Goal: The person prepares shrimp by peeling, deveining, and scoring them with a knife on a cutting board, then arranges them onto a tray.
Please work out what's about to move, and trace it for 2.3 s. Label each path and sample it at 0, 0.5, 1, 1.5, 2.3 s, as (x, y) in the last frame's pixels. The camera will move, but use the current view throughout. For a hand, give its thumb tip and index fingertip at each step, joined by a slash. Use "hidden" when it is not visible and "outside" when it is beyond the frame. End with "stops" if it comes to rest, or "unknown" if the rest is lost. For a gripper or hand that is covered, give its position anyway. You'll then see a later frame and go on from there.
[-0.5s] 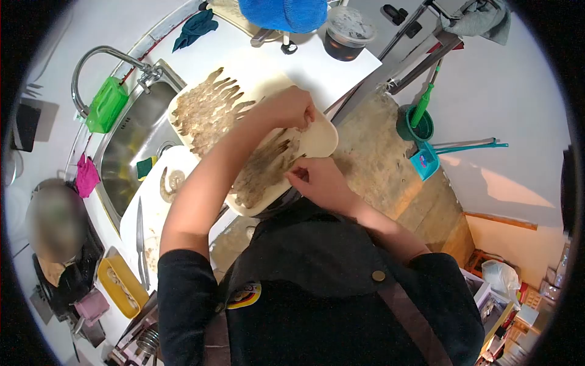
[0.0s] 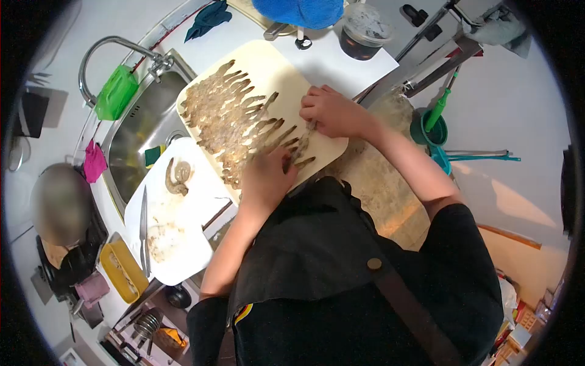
straightened peeled shrimp: (304, 142) (311, 162) stops
curled raw shrimp: (170, 179) (170, 179) (170, 179) (170, 179) (141, 211)
left hand: (293, 165)/(285, 162) (292, 186)/(291, 178) (286, 183)/(286, 175) (153, 248)/(150, 240) (148, 261)/(136, 246)
right hand: (321, 122)/(313, 120) (337, 147)/(328, 144) (342, 140)/(342, 136) (205, 179)/(201, 172) (142, 223)/(136, 214)

